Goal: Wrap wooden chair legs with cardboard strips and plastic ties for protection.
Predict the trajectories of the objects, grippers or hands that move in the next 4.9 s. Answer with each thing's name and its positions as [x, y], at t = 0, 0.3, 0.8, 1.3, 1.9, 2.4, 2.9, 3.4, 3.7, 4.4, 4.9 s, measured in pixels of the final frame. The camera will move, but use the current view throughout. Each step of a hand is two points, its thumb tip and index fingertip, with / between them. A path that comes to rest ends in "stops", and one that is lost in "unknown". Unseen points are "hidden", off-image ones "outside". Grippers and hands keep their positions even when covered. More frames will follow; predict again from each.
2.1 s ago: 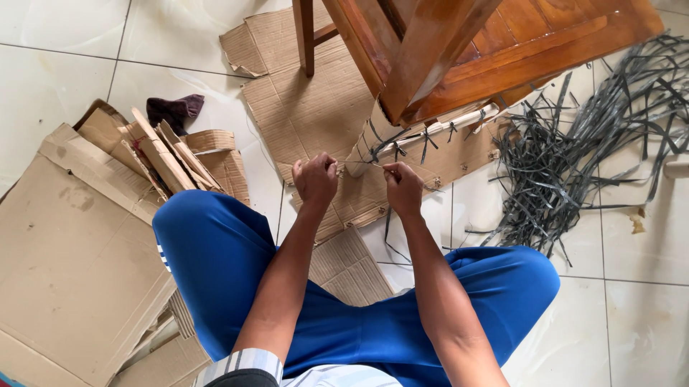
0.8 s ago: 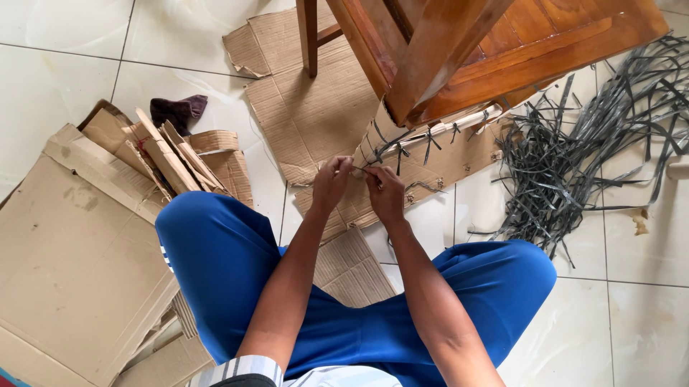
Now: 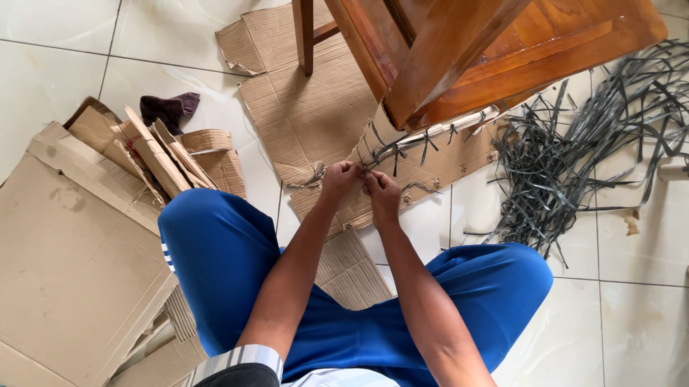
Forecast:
dark gray plastic tie: [364, 170] [364, 169] [364, 168] [364, 164] [365, 163] [365, 156] [373, 144] stops
dark gray plastic tie: [416, 185] [416, 185] [416, 185] [416, 185] [416, 185] [416, 185] [416, 185] [421, 164] [411, 178] [397, 170] [422, 148]
left hand: [363, 169]/[365, 172] [365, 169]/[365, 172] [362, 170]/[360, 167] [358, 161]/[356, 161] [357, 146]/[355, 147] [357, 143]/[356, 144] [348, 177]/[347, 178] [363, 193]/[362, 191] [364, 194]/[362, 190] [360, 197]/[360, 195] [361, 191]/[360, 187]
right hand: [369, 174]/[366, 172] [367, 177]/[367, 174] [365, 180]/[364, 175] [366, 180]/[367, 175] [368, 182]/[369, 183] [360, 188]/[362, 188] [353, 202]/[358, 194] [372, 216]/[377, 207] [369, 204]/[371, 199] [364, 187]/[363, 186] [389, 179]/[389, 175]

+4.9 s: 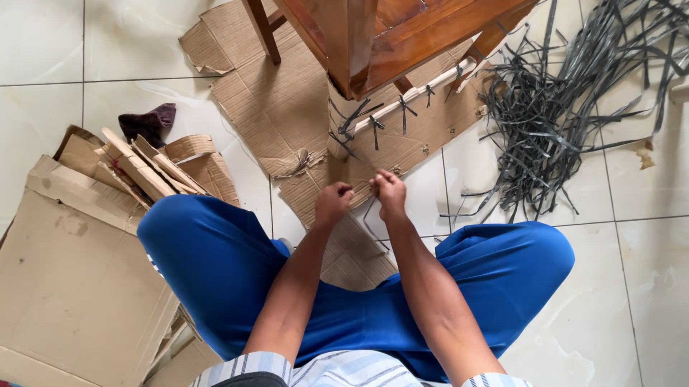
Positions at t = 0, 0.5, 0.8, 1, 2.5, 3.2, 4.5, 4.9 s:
dark gray plastic tie: [375, 188] [393, 175] [383, 173] [385, 173] [331, 175] [326, 188] [316, 175] [317, 170]
left hand: [352, 195]/[351, 189] [330, 145]/[335, 142] [336, 161]/[338, 164] [342, 163]/[338, 162] [339, 166]/[337, 164] [339, 174]/[339, 172] [328, 182]/[333, 176] [329, 161]/[334, 163]
right hand: [379, 177]/[379, 172] [389, 164]/[389, 158] [363, 169]/[363, 165] [363, 176]/[359, 169] [343, 177]/[341, 173] [333, 196]/[331, 195] [345, 174]/[338, 169] [343, 175]/[340, 170]

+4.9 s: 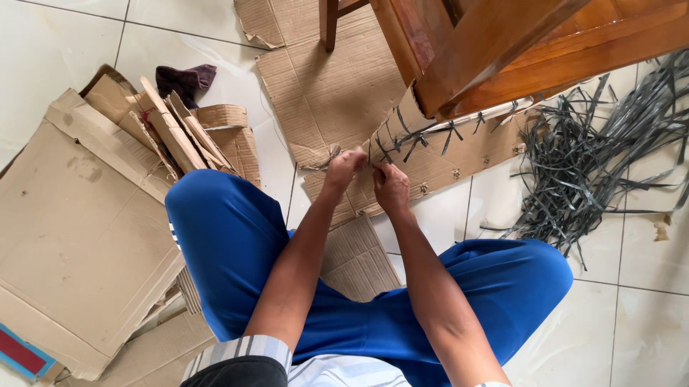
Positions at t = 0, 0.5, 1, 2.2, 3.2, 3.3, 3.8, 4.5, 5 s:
left hand: [363, 154]/[367, 157] [362, 160]/[366, 162] [362, 173]/[367, 169] [347, 143]/[345, 146] [365, 170]/[365, 169] [368, 159]/[365, 163] [364, 164]/[365, 165] stops

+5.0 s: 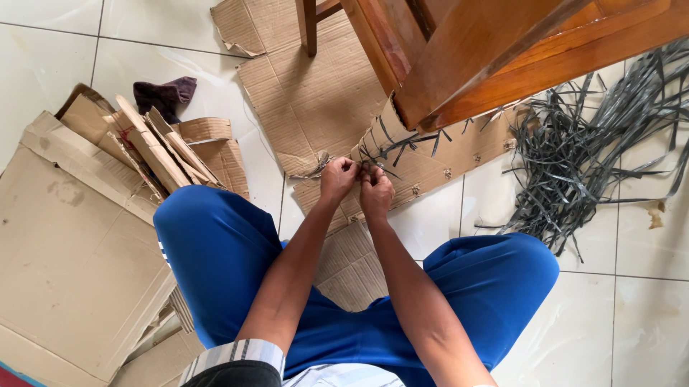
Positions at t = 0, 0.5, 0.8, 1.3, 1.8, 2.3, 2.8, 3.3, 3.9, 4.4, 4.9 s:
dark gray plastic tie: [362, 166] [360, 167] [360, 165] [360, 156] [361, 152] [358, 149] [366, 175] stops
dark gray plastic tie: hidden hidden hidden hidden hidden hidden hidden hidden hidden [514, 248] [503, 220]
left hand: [357, 168]/[358, 167] [358, 168]/[356, 166] [357, 161]/[354, 158] [353, 145]/[352, 142] [356, 146]/[352, 143] [358, 158]/[358, 153] [359, 164]/[355, 160] [367, 167]/[365, 163] [408, 234]/[411, 225] [412, 259]/[412, 242] [411, 254]/[411, 236]
right hand: [367, 174]/[366, 167] [362, 177]/[357, 169] [362, 178]/[360, 172] [368, 179]/[369, 179] [360, 183]/[361, 182] [354, 189]/[356, 186] [361, 221]/[358, 217] [393, 231]/[391, 228] [446, 236]/[445, 233] [507, 233]/[514, 230] [470, 233]/[472, 221]

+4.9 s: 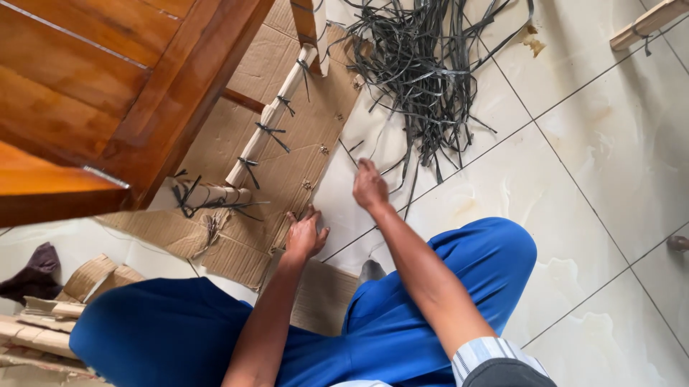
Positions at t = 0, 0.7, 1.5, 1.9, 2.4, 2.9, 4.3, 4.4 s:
dark gray plastic tie: [379, 145] [313, 204] [276, 237] [291, 221] [291, 214] [286, 209] [253, 220] [250, 221]
left hand: [326, 231]/[319, 215] [301, 209]/[298, 206] [253, 232]/[254, 234] [226, 238]/[228, 237] [228, 216]/[234, 213] [243, 214]/[239, 212] [258, 212]/[257, 210] [258, 213]/[255, 211]
right hand: [359, 178]/[357, 165] [304, 236]/[300, 232] [277, 245]/[285, 244] [295, 218]/[299, 226] [284, 193]/[288, 194] [277, 196]/[277, 196] [255, 234]/[251, 230] [254, 236]/[250, 232]

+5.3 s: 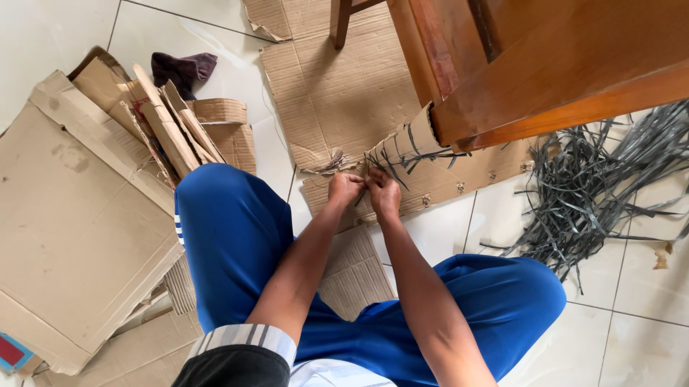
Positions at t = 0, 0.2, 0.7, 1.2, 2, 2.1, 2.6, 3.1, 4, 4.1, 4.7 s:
left hand: [364, 186]/[365, 182] [363, 188]/[365, 185] [361, 181]/[365, 173] [361, 167]/[366, 166] [360, 184]/[366, 177] [360, 183]/[364, 177] [356, 171]/[359, 172] [355, 167]/[355, 168] [367, 186]/[370, 183] stops
right hand: [365, 178]/[370, 171] [366, 178]/[370, 173] [372, 184]/[368, 175] [369, 180]/[368, 179] [366, 182]/[369, 182] [366, 185]/[370, 183] [381, 186]/[382, 186] [384, 188]/[387, 191] [367, 197]/[370, 196] [364, 200]/[366, 197] [372, 181]/[377, 182]

